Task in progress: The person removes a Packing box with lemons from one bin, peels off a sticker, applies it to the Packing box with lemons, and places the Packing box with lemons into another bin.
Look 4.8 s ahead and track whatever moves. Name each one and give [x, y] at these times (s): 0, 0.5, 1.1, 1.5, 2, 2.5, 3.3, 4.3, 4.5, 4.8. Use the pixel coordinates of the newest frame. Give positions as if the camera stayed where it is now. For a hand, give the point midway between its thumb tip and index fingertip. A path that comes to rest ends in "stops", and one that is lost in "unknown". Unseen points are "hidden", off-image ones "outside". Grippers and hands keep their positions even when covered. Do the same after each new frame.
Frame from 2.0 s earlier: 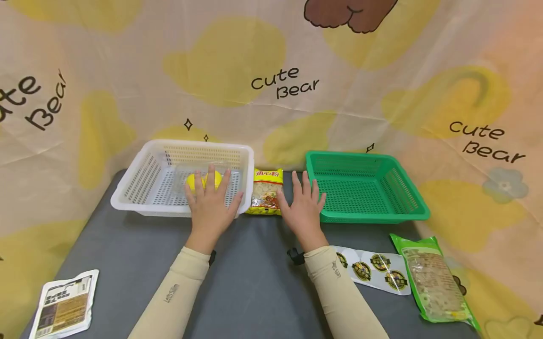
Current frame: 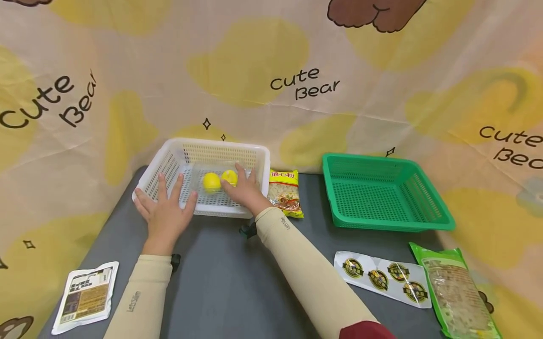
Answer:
clear plastic box with two lemons: [219, 182] [221, 179] [219, 176] [223, 171] [237, 162] [270, 201] [286, 243] [281, 246] stops
right hand: [225, 172] [225, 174] [229, 166] [233, 162] [253, 158] [294, 201] [308, 247] [313, 249] [358, 257] [365, 271]

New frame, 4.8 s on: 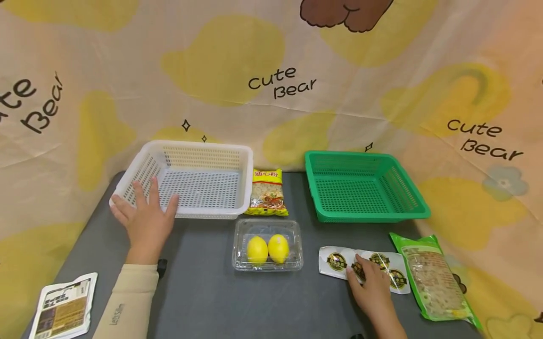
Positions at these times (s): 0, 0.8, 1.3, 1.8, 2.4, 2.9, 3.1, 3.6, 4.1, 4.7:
round black and gold sticker: [336, 262] [336, 262] [336, 262] [336, 262] [358, 252] [335, 254] [317, 252] [278, 246] [273, 240] [272, 240]
left hand: [164, 188] [333, 295] [330, 295] unknown
right hand: [350, 263] [343, 269] [343, 269] [344, 269] [363, 263] [340, 262] [323, 259] [286, 250] [279, 245] [284, 227]

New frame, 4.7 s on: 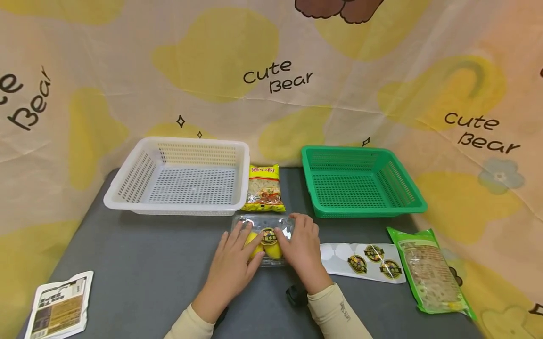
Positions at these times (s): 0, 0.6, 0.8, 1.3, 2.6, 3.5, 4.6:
clear plastic box with two lemons: [264, 240] [264, 240] [264, 240] [265, 241] [268, 242] [333, 190] hidden
round black and gold sticker: [269, 236] [267, 238] [267, 238] [270, 237] [273, 239] [336, 183] hidden
left hand: [260, 244] [259, 251] [259, 252] [259, 248] [253, 236] [314, 179] unknown
right hand: [281, 223] [281, 222] [282, 223] [294, 225] [398, 185] [396, 187] unknown

